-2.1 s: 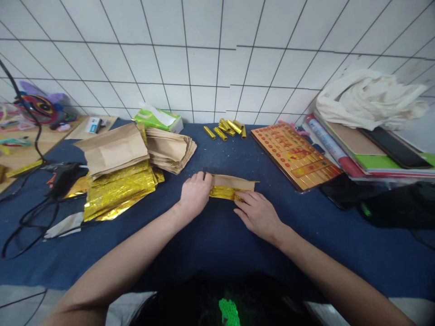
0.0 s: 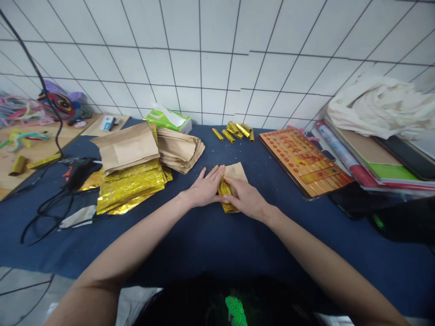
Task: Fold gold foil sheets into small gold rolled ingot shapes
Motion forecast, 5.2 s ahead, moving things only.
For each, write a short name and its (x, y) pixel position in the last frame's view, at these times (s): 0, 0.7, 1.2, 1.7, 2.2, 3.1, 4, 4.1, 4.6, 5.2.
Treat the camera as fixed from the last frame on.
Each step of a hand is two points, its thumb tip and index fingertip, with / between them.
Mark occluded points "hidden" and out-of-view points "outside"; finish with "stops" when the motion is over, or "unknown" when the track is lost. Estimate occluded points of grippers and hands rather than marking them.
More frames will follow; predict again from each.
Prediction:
left hand: (228, 198)/(226, 168) (228, 216)/(225, 176) (228, 216)/(222, 174) unknown
right hand: (226, 195)/(221, 177) (225, 181)/(228, 183) (226, 182)/(229, 188) (227, 181)/(228, 185) (221, 190)/(218, 175) (217, 200)/(219, 176) (212, 197)/(218, 176) (213, 197)/(218, 175) (214, 195)/(221, 173) (217, 213)/(221, 175)

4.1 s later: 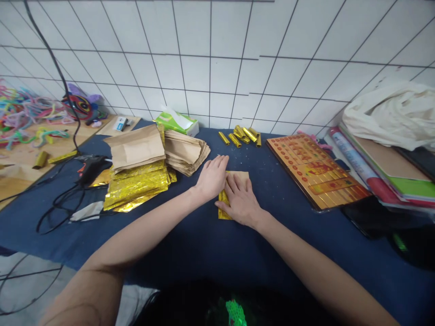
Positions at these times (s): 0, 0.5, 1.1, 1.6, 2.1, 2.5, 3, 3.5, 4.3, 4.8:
gold foil sheet with brown paper backing: (235, 194) (236, 193) (236, 194) (237, 195) (238, 195) (232, 196) (232, 196) (229, 197) (218, 196) (219, 199)
left hand: (224, 170)/(227, 156) (219, 193)/(229, 180) (228, 210)/(229, 181) (230, 218)/(230, 184) (231, 243)/(232, 207) (220, 216)/(214, 215) (219, 186)/(218, 183) (218, 183)/(218, 186) (215, 184)/(206, 188) (215, 188)/(206, 191)
right hand: (215, 201)/(222, 178) (217, 200)/(225, 177) (218, 218)/(226, 179) (225, 186)/(219, 182) (222, 192)/(220, 179) (216, 188)/(220, 176) (220, 188)/(221, 177) (228, 179)/(226, 167) (229, 176)/(226, 179) (229, 175)/(231, 183)

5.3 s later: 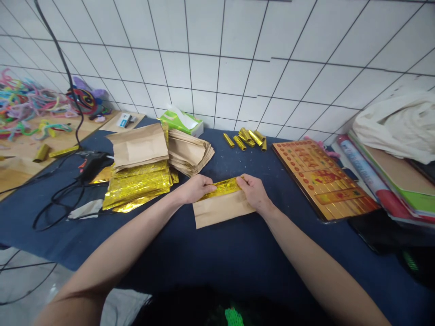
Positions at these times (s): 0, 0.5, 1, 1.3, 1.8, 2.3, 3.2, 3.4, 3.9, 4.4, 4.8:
gold foil sheet with brown paper backing: (223, 201) (224, 202) (218, 215) (229, 203) stops
left hand: (218, 187)/(206, 193) (219, 189)/(207, 196) (227, 192)/(217, 196) (211, 195)/(203, 201) (208, 187)/(207, 182) (239, 229)/(232, 193) (235, 229)/(229, 193) stops
right hand: (236, 177)/(236, 185) (236, 178)/(239, 188) (229, 186)/(233, 195) (238, 178)/(240, 187) (239, 180)/(240, 187) (246, 180)/(247, 182) (232, 206)/(232, 187) (232, 205)/(232, 187) (233, 207)/(231, 188) (231, 207)/(231, 188) (228, 211)/(229, 187)

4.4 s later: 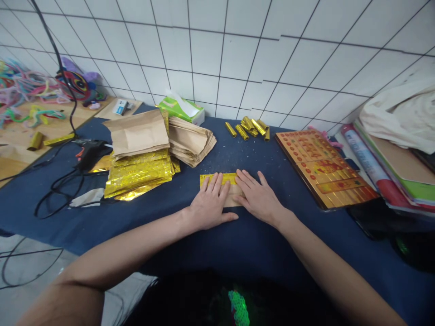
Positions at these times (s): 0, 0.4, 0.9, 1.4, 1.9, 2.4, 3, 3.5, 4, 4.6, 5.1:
left hand: (238, 217)/(229, 183) (237, 217)/(229, 183) (227, 211)/(223, 185) (220, 188)/(220, 190) (218, 189)/(219, 186) (218, 189)/(224, 184) (222, 199)/(225, 187) (221, 199)/(229, 186) stops
right hand: (233, 196)/(233, 178) (229, 200)/(231, 177) (244, 204)/(239, 194) (242, 187)/(243, 194) (241, 187)/(243, 191) (242, 189)/(235, 182) (240, 177)/(228, 174) (240, 177)/(229, 169) (238, 176)/(231, 166) (243, 169)/(244, 160) (235, 191)/(234, 180)

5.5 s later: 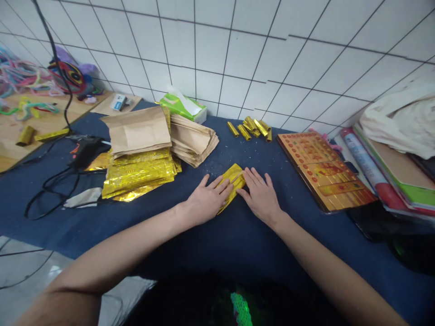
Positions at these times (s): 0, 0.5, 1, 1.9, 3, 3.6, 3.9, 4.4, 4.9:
left hand: (225, 199)/(234, 187) (225, 200)/(233, 188) (226, 200)/(232, 189) (229, 207)/(232, 192) (229, 212)/(232, 194) (209, 234)/(217, 222) (223, 235)/(228, 214) (229, 223)/(233, 206) (227, 239)/(232, 208)
right hand: (239, 187)/(241, 172) (239, 178)/(246, 164) (243, 161)/(244, 167) (226, 164)/(235, 172) (231, 174)/(228, 176) (228, 187)/(224, 178) stops

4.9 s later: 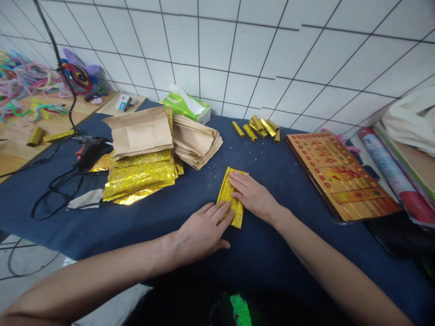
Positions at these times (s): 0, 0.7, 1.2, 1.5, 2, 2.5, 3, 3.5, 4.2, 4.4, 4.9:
left hand: (229, 246)/(235, 213) (233, 245)/(234, 211) (235, 245)/(234, 210) (234, 247)/(234, 211) (234, 248)/(236, 211) (234, 248)/(235, 212) (233, 249)/(234, 212) (233, 249)/(235, 213) (233, 250)/(235, 214) (227, 264)/(231, 223) (225, 240)/(229, 218)
right hand: (233, 192)/(227, 180) (233, 192)/(227, 181) (233, 191)/(230, 182) (233, 191)/(230, 182) (233, 191)/(229, 177) (230, 200)/(229, 173) (229, 201)/(228, 173) (219, 224)/(214, 187) (223, 195)/(221, 171) (221, 199)/(221, 171) unknown

